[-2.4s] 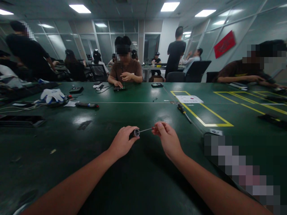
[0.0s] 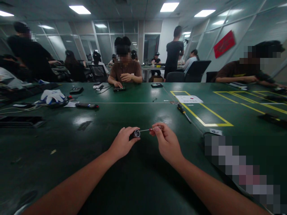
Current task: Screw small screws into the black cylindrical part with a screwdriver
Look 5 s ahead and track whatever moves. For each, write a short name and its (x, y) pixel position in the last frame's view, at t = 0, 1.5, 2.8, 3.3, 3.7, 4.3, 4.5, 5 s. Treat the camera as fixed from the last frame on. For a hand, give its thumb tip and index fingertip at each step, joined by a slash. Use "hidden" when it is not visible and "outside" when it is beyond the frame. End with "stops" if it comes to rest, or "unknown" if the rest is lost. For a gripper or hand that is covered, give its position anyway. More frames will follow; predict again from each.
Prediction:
right hand: (155, 126)/(152, 128) (160, 121)/(156, 128) (155, 124)/(153, 127) (157, 122)/(156, 128) (157, 122)/(154, 126) (156, 123)/(153, 126) (156, 123)/(153, 127) (161, 122)/(148, 130)

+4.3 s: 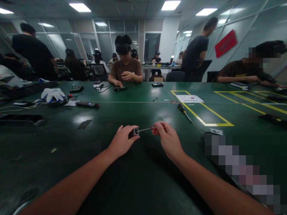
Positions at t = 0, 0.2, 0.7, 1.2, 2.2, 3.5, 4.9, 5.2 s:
right hand: (157, 123)/(154, 126) (157, 123)/(153, 126) (162, 121)/(149, 129) (159, 122)/(152, 124) (157, 125)/(154, 129) stops

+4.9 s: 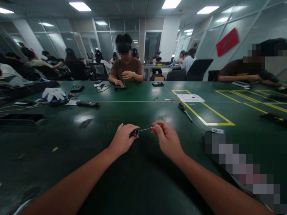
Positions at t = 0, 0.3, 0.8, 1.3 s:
left hand: (136, 135)/(140, 129) (136, 136)/(139, 129) (135, 136)/(138, 129) (139, 140)/(140, 137)

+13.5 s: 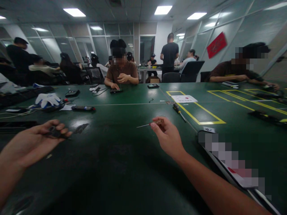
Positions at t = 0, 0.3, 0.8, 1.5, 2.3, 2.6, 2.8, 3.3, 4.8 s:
black cylindrical part: hidden (124, 140) (140, 146) (140, 146) (141, 147) (139, 145) (139, 145) (137, 142) (137, 141)
small screwdriver with clear and red handle: (150, 124) (165, 124) (157, 136) (155, 137) (155, 138) (155, 136) (154, 137) (152, 135) (152, 136)
right hand: (152, 123)/(152, 122) (168, 117)/(165, 121) (157, 132)/(155, 134) (153, 137)/(151, 138) (153, 136)/(152, 137) (155, 133)/(153, 136) (155, 134)/(153, 136) (154, 133)/(152, 133) (153, 134)/(150, 133)

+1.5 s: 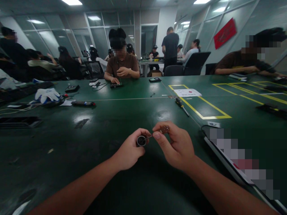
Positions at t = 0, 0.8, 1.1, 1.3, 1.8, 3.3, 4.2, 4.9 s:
black cylindrical part: (141, 141) (142, 142) (140, 140) (140, 140) (138, 137) (138, 136) (136, 134) (135, 132)
small screwdriver with clear and red handle: (157, 133) (156, 133) (156, 132) (156, 132) (154, 130) (153, 131) (151, 128) (153, 124)
left hand: (143, 151)/(150, 138) (144, 146)/(150, 141) (144, 144)/(147, 139) (144, 143)/(147, 138) (143, 140)/(145, 135) (142, 138)/(143, 134) (138, 136)/(142, 131) (138, 135)/(141, 128)
right hand: (154, 132)/(153, 133) (155, 131)/(153, 132) (157, 128)/(155, 131) (156, 129)/(154, 131) (155, 128)/(153, 128) (154, 129)/(151, 128) (154, 121)/(151, 125) (158, 116)/(156, 120)

